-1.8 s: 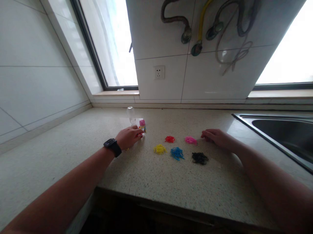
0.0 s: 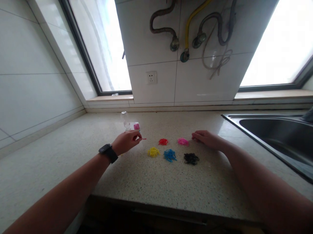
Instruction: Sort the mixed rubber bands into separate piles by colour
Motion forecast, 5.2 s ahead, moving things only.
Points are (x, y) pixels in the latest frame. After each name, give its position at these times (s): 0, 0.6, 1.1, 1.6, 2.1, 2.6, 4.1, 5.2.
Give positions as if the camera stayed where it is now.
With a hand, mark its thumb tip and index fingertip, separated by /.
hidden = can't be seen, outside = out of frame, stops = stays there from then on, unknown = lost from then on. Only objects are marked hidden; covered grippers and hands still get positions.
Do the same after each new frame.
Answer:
red rubber band: (144, 138) (159, 140) hidden hidden hidden hidden hidden hidden
left hand: (141, 139)/(141, 139) (159, 141)/(157, 141) (155, 145)/(155, 148) (175, 195)/(170, 193) (175, 196)/(169, 191) (175, 197)/(169, 192) (174, 196)/(168, 191) (173, 195)/(168, 192)
right hand: (192, 134)/(193, 141) (190, 135)/(193, 141) (192, 135)/(195, 142) (192, 137)/(193, 140) (155, 134)/(155, 135) (132, 145)/(133, 143) (177, 130)/(178, 132) (190, 133)/(188, 135)

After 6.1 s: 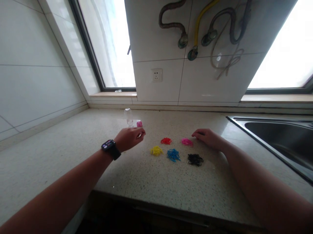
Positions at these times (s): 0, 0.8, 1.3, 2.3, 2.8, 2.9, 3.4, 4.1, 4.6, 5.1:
left hand: (144, 135)/(144, 135) (138, 135)/(134, 138) (161, 140)/(160, 141) (177, 189)/(166, 189) (177, 190)/(166, 190) stops

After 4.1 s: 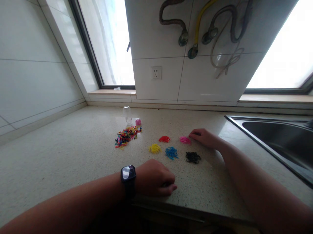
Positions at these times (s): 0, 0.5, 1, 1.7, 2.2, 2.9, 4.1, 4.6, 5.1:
left hand: (173, 189)/(165, 187) (174, 189)/(165, 188) (174, 189)/(166, 188) (174, 190)/(165, 187) (174, 191)/(165, 188) (175, 193)/(165, 187) (175, 192)/(164, 188) (174, 192)/(165, 188) (169, 176)/(161, 173)
right hand: (189, 136)/(189, 138) (190, 136)/(189, 138) (190, 136)/(189, 138) (189, 136)/(189, 138) (169, 126)/(169, 127) (144, 130)/(145, 131) (176, 135)/(175, 135) (191, 136)/(190, 137) (193, 136)/(192, 138)

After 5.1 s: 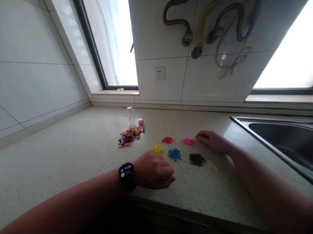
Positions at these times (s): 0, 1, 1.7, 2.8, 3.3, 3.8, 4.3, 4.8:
yellow rubber band: hidden hidden hidden (143, 137) (156, 145) hidden hidden hidden
left hand: (173, 178)/(164, 175) (139, 136)/(138, 137) (140, 137)/(136, 138) (140, 138)/(141, 138) (154, 145)/(154, 145) (154, 142)/(155, 144) (174, 187)/(163, 187) (175, 194)/(164, 190)
right hand: (197, 138)/(196, 139) (198, 138)/(196, 139) (197, 139)/(196, 140) (198, 139)/(196, 140) (198, 139)/(196, 140) (198, 139)/(196, 141) (198, 139)/(196, 140) (170, 135)/(170, 137)

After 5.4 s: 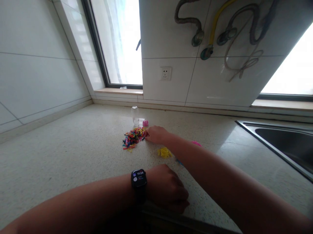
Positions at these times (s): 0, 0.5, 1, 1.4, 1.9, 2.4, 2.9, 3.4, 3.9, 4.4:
black rubber band: hidden (152, 137) (157, 136) (153, 135) (187, 141) (209, 161) hidden hidden hidden hidden
left hand: (186, 205)/(175, 199) (187, 205)/(174, 198) (186, 205)/(174, 198) (187, 204)/(174, 197) (186, 204)/(174, 197) (185, 202)/(174, 199) (184, 200)/(174, 198) (171, 170)/(166, 170) (147, 140)/(148, 139) (151, 140)/(151, 140)
right hand: (147, 138)/(147, 137) (154, 136)/(155, 137) (160, 136)/(160, 136) (156, 135)/(156, 136) (189, 143)/(191, 145) (213, 162)/(212, 163) (208, 150)/(206, 151) (210, 146)/(207, 148) stops

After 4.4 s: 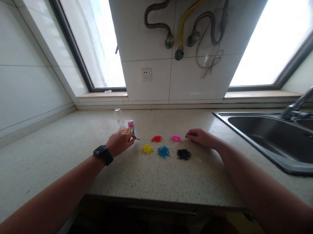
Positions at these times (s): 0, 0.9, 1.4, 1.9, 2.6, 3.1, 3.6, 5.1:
black rubber band: (137, 138) (177, 154) hidden hidden hidden hidden hidden hidden
left hand: (135, 139)/(135, 139) (175, 155)/(174, 155) (179, 160)/(176, 160) (169, 187)/(171, 187) (164, 189)/(170, 186) stops
right hand: (187, 138)/(186, 139) (187, 137)/(185, 138) (187, 137)/(186, 138) (186, 137)/(186, 139) (187, 138)/(187, 140) (182, 150)/(182, 150) (183, 153)/(181, 153) (183, 173)/(175, 170)

